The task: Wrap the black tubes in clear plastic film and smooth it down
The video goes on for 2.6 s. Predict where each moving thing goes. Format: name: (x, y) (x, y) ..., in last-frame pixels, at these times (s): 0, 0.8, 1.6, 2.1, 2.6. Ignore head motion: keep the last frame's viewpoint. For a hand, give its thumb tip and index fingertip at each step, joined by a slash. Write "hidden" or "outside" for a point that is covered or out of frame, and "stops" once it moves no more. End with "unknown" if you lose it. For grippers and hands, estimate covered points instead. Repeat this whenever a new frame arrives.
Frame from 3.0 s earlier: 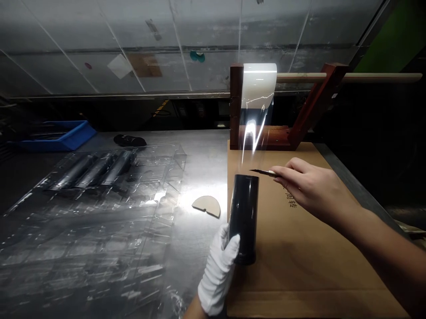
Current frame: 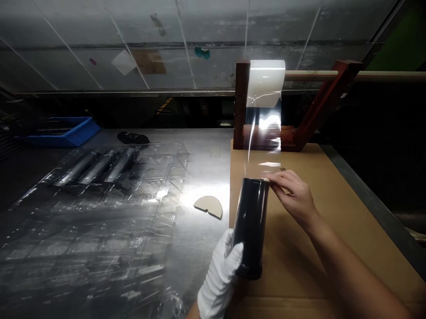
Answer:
black plastic tube: (251, 228) (257, 237) outside outside outside
craft knife with cream handle: (284, 184) (281, 193) (277, 213) stops
left hand: (243, 241)/(246, 239) (253, 263)/(244, 263) outside unknown
right hand: (271, 183)/(262, 181) (271, 194)/(263, 197) (291, 273)/(277, 255) outside unknown

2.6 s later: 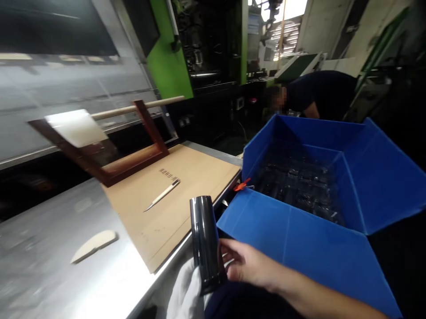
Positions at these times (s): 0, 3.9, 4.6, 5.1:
black plastic tube: hidden outside outside (169, 270)
left hand: (200, 267)/(203, 253) outside outside/(152, 316) outside/(152, 290)
right hand: (229, 273)/(212, 245) outside (142, 278)/(150, 255) (173, 223)/(168, 220)

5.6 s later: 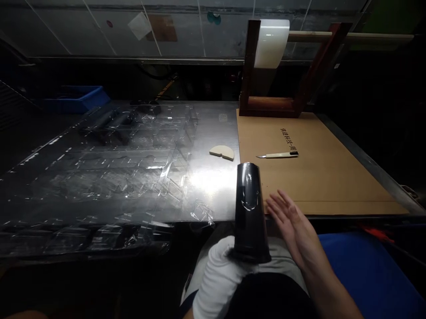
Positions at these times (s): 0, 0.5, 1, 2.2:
black plastic tube: (250, 214) (239, 209) (239, 209) (235, 209)
clear plastic film piece: (250, 211) (241, 209) (241, 211) (237, 210)
left hand: (258, 253)/(256, 251) (246, 251)/(252, 247) (245, 247)/(247, 240) (236, 242)/(237, 231)
right hand: (292, 203)/(278, 193) (250, 235)/(253, 207) (255, 234)/(250, 234) (253, 234)/(242, 228)

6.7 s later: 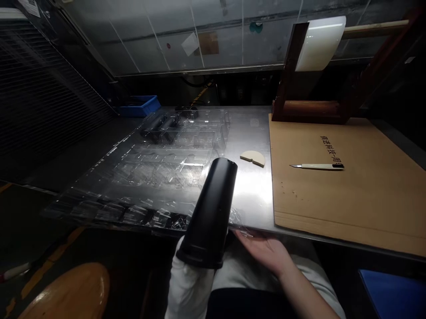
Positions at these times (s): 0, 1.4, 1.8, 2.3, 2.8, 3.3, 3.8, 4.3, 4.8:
black plastic tube: (210, 213) (270, 216) (266, 214) (264, 208) (264, 210) (264, 212) (272, 212) hidden hidden
beige half-round pad: (253, 158) (257, 153) (297, 152) (286, 185) (286, 182) (285, 184) (291, 180) stops
left hand: (184, 254)/(202, 233) (255, 221)/(255, 210) (257, 219)/(257, 210) (254, 212)/(252, 214) (251, 214)/(253, 216) (251, 218)/(254, 222) (270, 224)/(260, 229) unknown
right hand: (253, 227)/(243, 225) (255, 162)/(257, 155) (288, 166)/(282, 152) (290, 208)/(280, 191) (291, 205)/(280, 188) (292, 209)/(276, 191) (297, 215)/(276, 197) (298, 214)/(277, 198) (293, 205)/(282, 190)

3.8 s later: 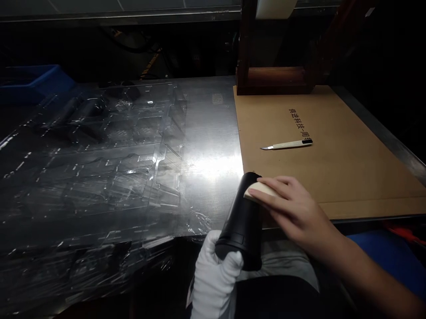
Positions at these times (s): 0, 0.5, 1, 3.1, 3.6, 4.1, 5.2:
black plastic tube: (243, 222) hidden hidden (237, 223) (237, 225) (236, 221) (256, 228)
beige half-round pad: (262, 191) (263, 192) (262, 190) (243, 228) (250, 197) (257, 188) (268, 175)
right hand: (273, 224)/(245, 208) (273, 224)/(247, 209) (267, 207)/(253, 191) (257, 219)/(236, 207) (261, 213)/(242, 199) (261, 202)/(245, 191) (274, 192)/(265, 179)

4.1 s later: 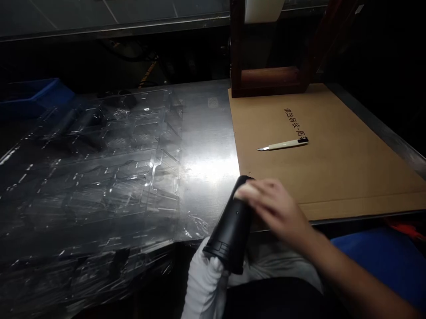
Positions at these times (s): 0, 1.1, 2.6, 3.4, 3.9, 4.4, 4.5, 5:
black plastic tube: (232, 224) (252, 230) (251, 232) (235, 224) (233, 224) (240, 226) (241, 227) (244, 228)
beige half-round pad: (248, 191) (262, 180) (261, 188) (276, 210) (256, 178) (256, 192) (259, 186) (260, 234)
left hand: (223, 249)/(227, 245) (270, 293)/(258, 273) (268, 292)/(259, 284) (230, 254)/(227, 250) (227, 253)/(225, 247) (241, 280)/(237, 261) (241, 281)/(239, 262) (247, 280)/(243, 269)
right hand: (256, 204)/(240, 194) (269, 193)/(259, 181) (264, 193)/(250, 181) (281, 211)/(274, 197) (260, 187)/(249, 177) (262, 206)/(247, 195) (265, 208)/(250, 196) (271, 238)/(249, 226)

